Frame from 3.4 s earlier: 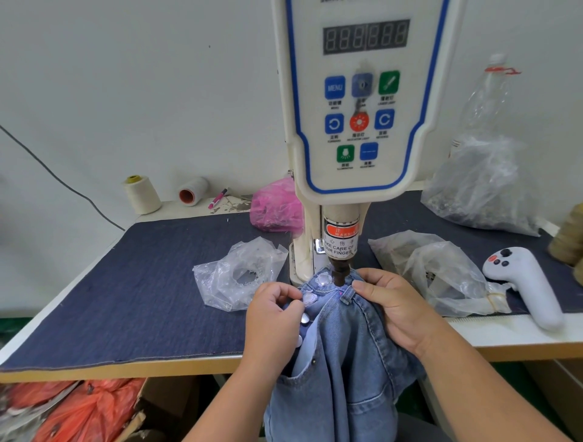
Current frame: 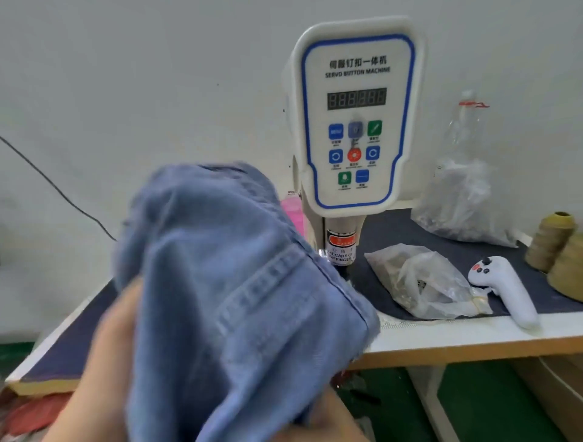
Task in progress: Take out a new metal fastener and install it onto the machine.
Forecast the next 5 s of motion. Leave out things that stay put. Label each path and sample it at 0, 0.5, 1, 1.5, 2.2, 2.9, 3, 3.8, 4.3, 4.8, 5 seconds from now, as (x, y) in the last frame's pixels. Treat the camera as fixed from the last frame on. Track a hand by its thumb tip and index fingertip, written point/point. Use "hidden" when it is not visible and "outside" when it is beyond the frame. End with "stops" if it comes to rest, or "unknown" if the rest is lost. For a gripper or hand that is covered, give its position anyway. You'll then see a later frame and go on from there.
blue denim jeans: hidden (169, 290) (154, 302) (166, 310) stops
small metal fastener tack: hidden hidden hidden hidden hidden hidden (268, 271) (339, 299) stops

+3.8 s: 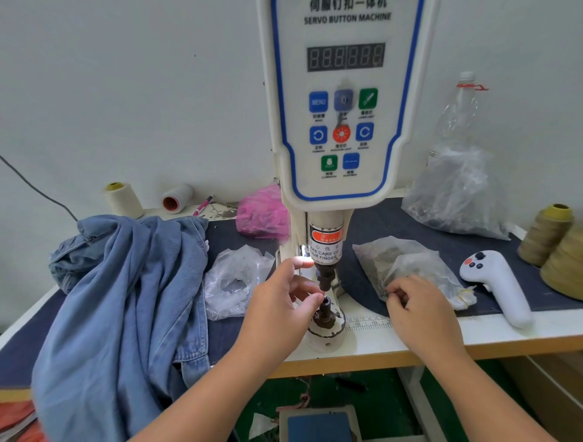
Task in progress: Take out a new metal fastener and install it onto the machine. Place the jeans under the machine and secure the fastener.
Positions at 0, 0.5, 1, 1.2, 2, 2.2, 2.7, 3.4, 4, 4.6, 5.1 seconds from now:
small metal fastener cap: hidden hidden hidden hidden hidden (410, 276) (327, 295) (327, 293) (327, 292) (324, 289) hidden
left hand: (322, 292)/(317, 268) (289, 286)/(295, 281) (232, 288)/(245, 284) (234, 287)/(246, 285) (237, 288)/(248, 286) (235, 289)/(248, 287) (236, 288)/(248, 285) (236, 289)/(248, 287) (236, 289)/(248, 286) (236, 289)/(248, 287) (231, 288)/(247, 285)
right hand: (394, 293)/(386, 295) (404, 290)/(397, 285) (422, 284)/(418, 287) (408, 288)/(404, 293) (413, 272)/(411, 280) (414, 269)/(411, 274) (326, 298)/(325, 289) (331, 297)/(328, 289) (327, 297)/(329, 283) (335, 316)/(332, 278) (330, 321)/(331, 285)

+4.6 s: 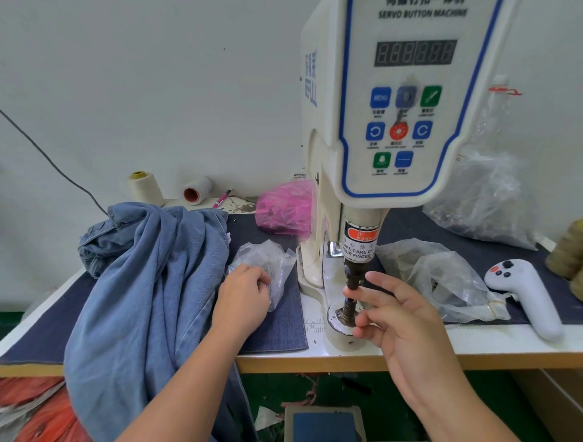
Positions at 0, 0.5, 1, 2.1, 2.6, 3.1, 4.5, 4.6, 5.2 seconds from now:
blue denim jeans: (150, 310) (150, 310) (173, 312) (123, 273) (137, 297) (206, 415) (378, 413) (367, 408) (352, 356)
left hand: (258, 283)/(269, 281) (253, 281)/(268, 279) (211, 225)/(207, 223) outside unknown
right hand: (361, 315)/(360, 277) (358, 320)/(360, 283) (388, 347)/(383, 330) (229, 274)/(228, 255) unknown

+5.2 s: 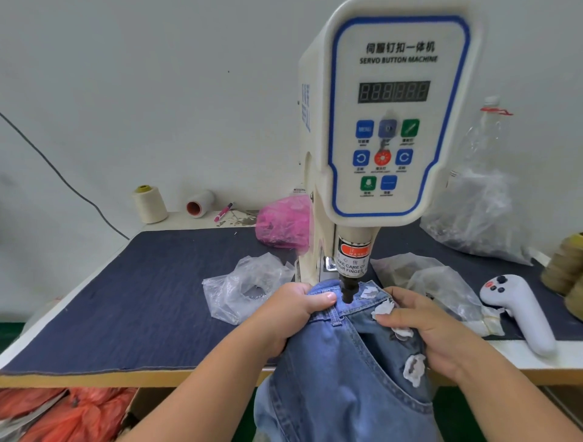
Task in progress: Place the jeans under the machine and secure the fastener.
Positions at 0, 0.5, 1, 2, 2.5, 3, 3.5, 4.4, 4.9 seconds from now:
left hand: (336, 300)/(338, 307) (335, 296)/(332, 299) (330, 302)/(333, 297) (330, 303)/(333, 298) (333, 316)/(344, 301) (333, 315)/(349, 305) (326, 311)/(337, 300) (321, 313)/(332, 300) (324, 313)/(337, 299)
right hand: (376, 332)/(361, 307) (371, 315)/(359, 294) (373, 316)/(369, 294) (373, 319)/(369, 296) (369, 319)/(366, 297) (370, 318)/(365, 298) (372, 316)/(368, 296) (371, 314)/(366, 296) (374, 318)/(365, 296)

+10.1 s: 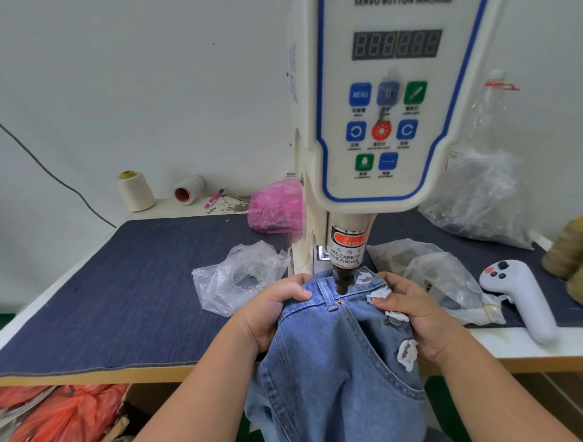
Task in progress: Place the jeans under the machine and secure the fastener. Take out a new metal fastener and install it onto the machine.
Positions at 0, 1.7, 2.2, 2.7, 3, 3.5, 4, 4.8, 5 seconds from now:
blue denim jeans: (337, 363) hidden hidden hidden (129, 298) stops

